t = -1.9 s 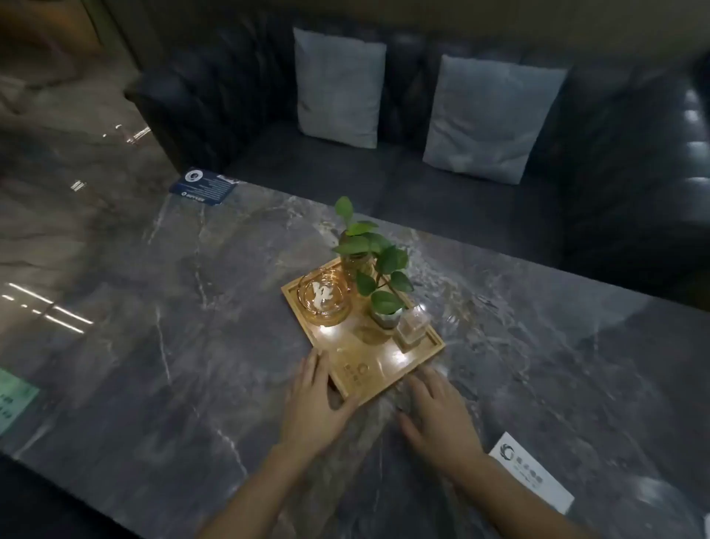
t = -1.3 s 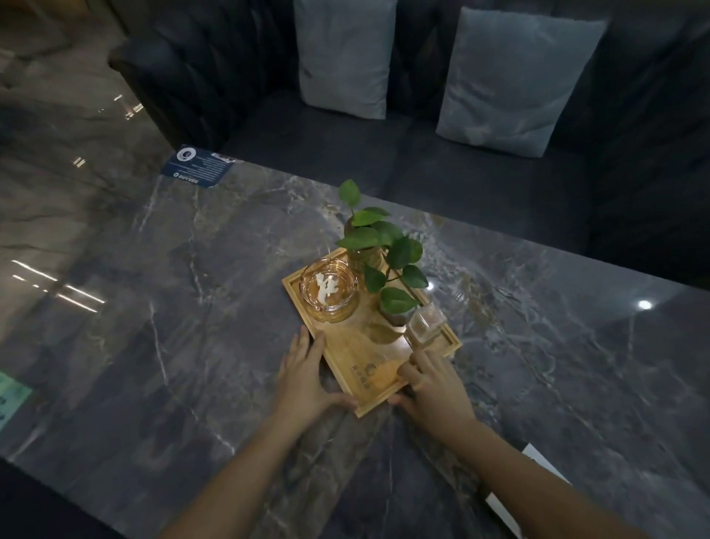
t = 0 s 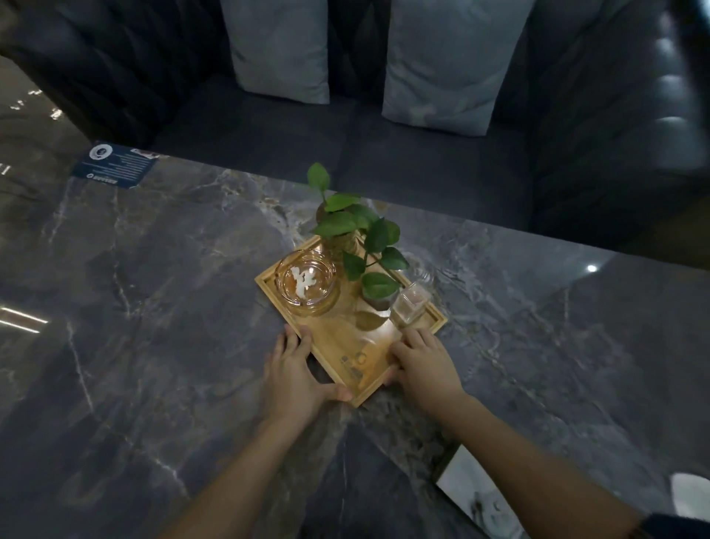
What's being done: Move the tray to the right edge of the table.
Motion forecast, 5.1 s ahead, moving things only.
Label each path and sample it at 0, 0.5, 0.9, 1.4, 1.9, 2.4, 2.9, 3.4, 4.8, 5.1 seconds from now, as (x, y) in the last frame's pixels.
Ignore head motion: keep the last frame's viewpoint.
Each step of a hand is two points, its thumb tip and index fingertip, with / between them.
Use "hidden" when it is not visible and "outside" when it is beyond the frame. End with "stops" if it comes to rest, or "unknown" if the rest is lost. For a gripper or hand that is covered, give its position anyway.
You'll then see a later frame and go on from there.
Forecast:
wooden tray with plants and glassware: (351, 315) (398, 310) (438, 316) (446, 316) (489, 318) (519, 323) (534, 328) (542, 328) (563, 336) (606, 351)
left hand: (362, 394)/(302, 323) (408, 389)/(349, 315) (440, 396)/(381, 315) (446, 395)/(386, 313) (460, 390)/(421, 299) (464, 387)/(446, 294) (469, 384)/(461, 294) (497, 404)/(479, 336) (506, 416)/(492, 363) (548, 429)/(538, 380)
right hand: (379, 375)/(389, 354) (427, 377)/(433, 357) (460, 385)/(470, 368) (462, 387)/(474, 370) (482, 388)/(495, 374) (492, 392)/(508, 386) (503, 397)/(514, 395) (573, 427)/(585, 407) (611, 402)/(612, 404) (657, 427)/(656, 421)

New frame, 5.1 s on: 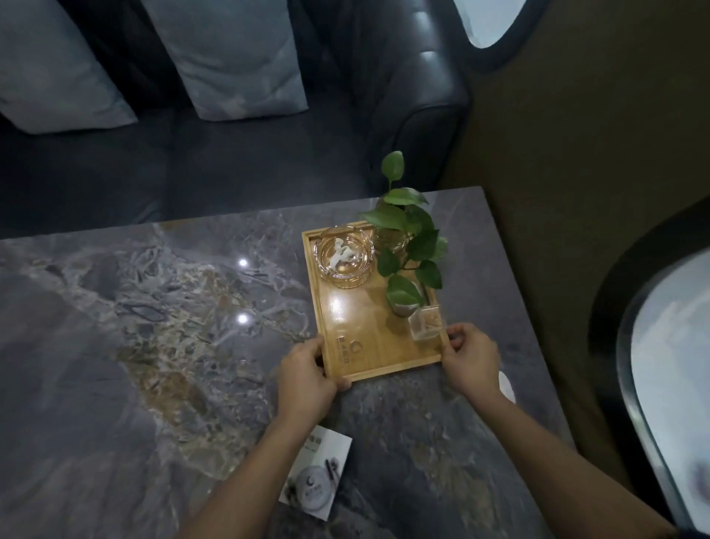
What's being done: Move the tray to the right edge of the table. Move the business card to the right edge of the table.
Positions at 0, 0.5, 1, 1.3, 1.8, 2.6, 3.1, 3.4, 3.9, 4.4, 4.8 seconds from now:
wooden tray with plants and glassware: (374, 299) (417, 299) (440, 302) (447, 300) (453, 299) (473, 296) stops
left hand: (355, 386)/(340, 345) (394, 382)/(374, 337) (422, 385)/(403, 338) (431, 383)/(413, 336) (430, 380)/(407, 327) (451, 379)/(431, 328) (459, 378)/(439, 331) (460, 375)/(436, 324) (444, 414)/(418, 362) (339, 478)/(292, 435) (339, 530)/(246, 460)
right hand: (445, 343)/(443, 338) (490, 351)/(486, 343) (515, 357)/(507, 347) (523, 355)/(516, 343) (482, 384)/(479, 370) (485, 369)/(486, 369) (493, 366)/(491, 367) (494, 369)/(491, 367) (474, 420)/(469, 381) (390, 491)/(388, 414) (342, 504)/(339, 426)

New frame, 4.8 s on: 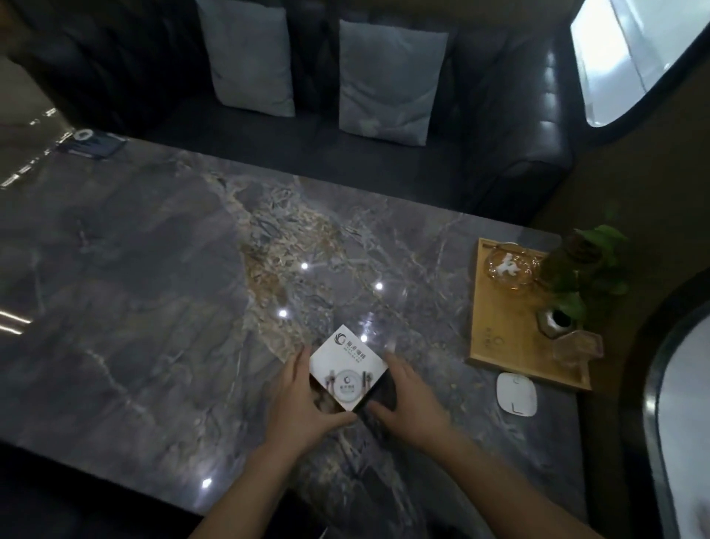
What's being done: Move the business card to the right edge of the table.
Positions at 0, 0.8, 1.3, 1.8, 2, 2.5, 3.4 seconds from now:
white square business card box with logo: (347, 367) (359, 369) (412, 396) (484, 434) (502, 445) (550, 466) (572, 467)
left hand: (360, 415)/(306, 344) (370, 422)/(340, 365) (409, 454)/(394, 376) (475, 490)/(468, 406) (493, 499)/(492, 417) (544, 509)/(545, 435) (557, 501)/(539, 404)
right hand: (366, 402)/(384, 349) (385, 398)/(381, 361) (427, 422)/(435, 383) (492, 463)/(502, 420) (503, 488)/(512, 444) (537, 503)/(534, 465) (557, 499)/(552, 452)

